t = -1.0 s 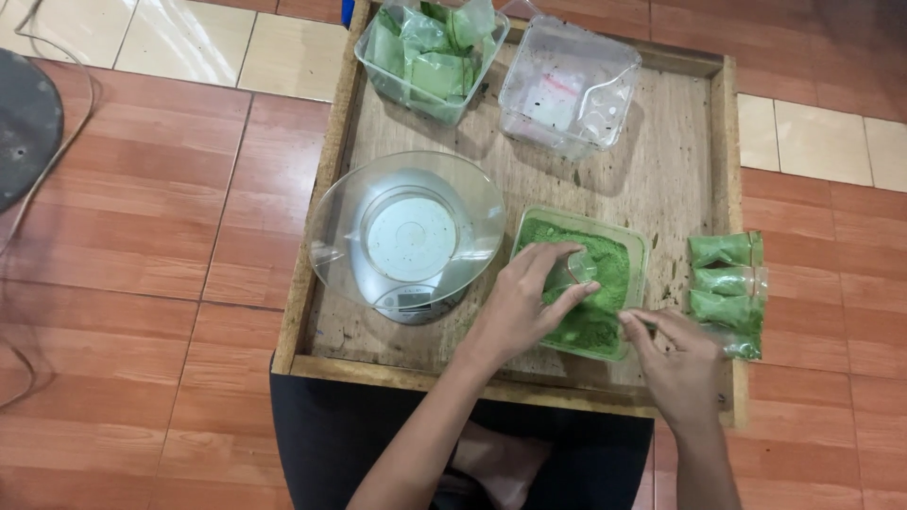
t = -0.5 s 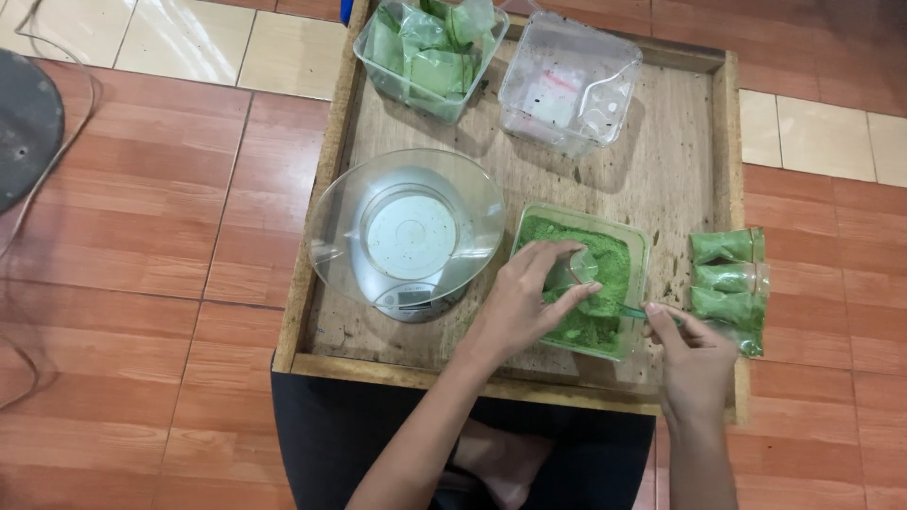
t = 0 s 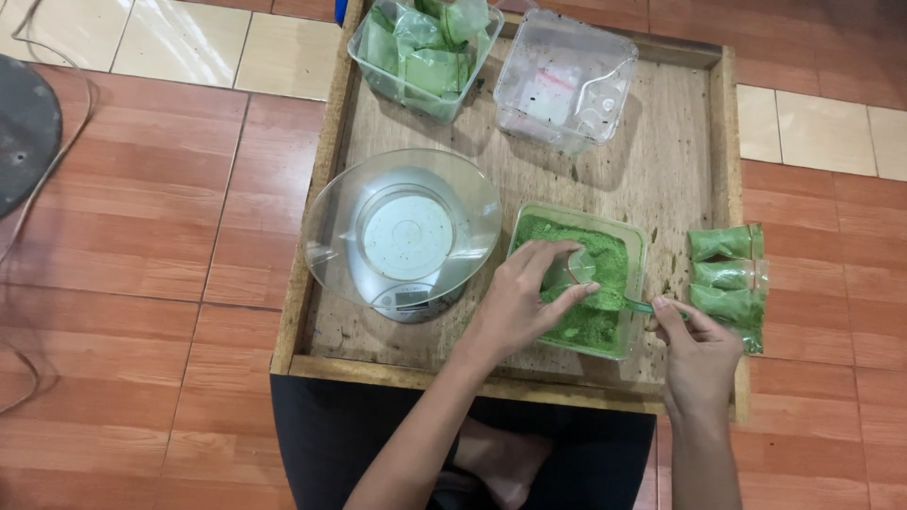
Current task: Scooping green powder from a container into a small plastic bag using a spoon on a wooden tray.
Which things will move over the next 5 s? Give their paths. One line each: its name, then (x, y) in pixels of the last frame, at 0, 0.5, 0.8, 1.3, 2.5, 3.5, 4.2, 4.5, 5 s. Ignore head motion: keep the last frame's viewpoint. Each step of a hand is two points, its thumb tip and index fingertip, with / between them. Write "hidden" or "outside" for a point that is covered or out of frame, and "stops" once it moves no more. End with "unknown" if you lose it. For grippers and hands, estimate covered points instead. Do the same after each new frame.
green plastic spoon: (635, 305) (640, 301) (662, 286) (653, 281) (594, 310) (635, 327) (599, 301) (637, 321) (622, 314)
right hand: (658, 306)/(662, 296) (679, 307)/(677, 296) (702, 291)/(705, 281) (706, 290)/(699, 290) (598, 312)/(597, 309) (647, 346)/(647, 342) (602, 310)/(601, 294) (651, 326)/(649, 319) (635, 308)/(638, 297)

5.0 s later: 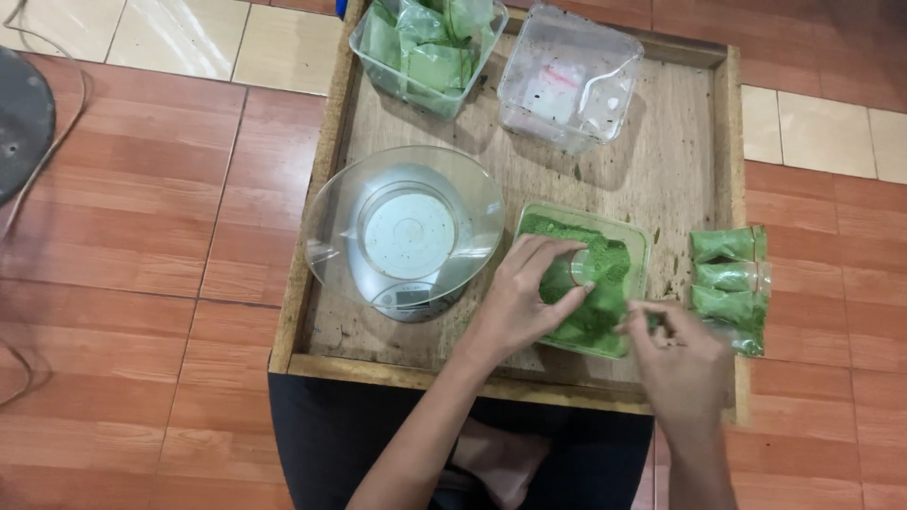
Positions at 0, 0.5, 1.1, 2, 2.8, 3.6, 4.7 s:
green plastic spoon: (625, 315) (597, 334) (597, 314) (604, 293) (584, 313) (630, 299) (617, 302)
right hand: (638, 309)/(641, 298) (605, 348)/(603, 338) (599, 323)/(598, 319) (611, 298)/(608, 292) (592, 327)/(588, 317) (642, 301)/(642, 291) (626, 309)/(623, 299)

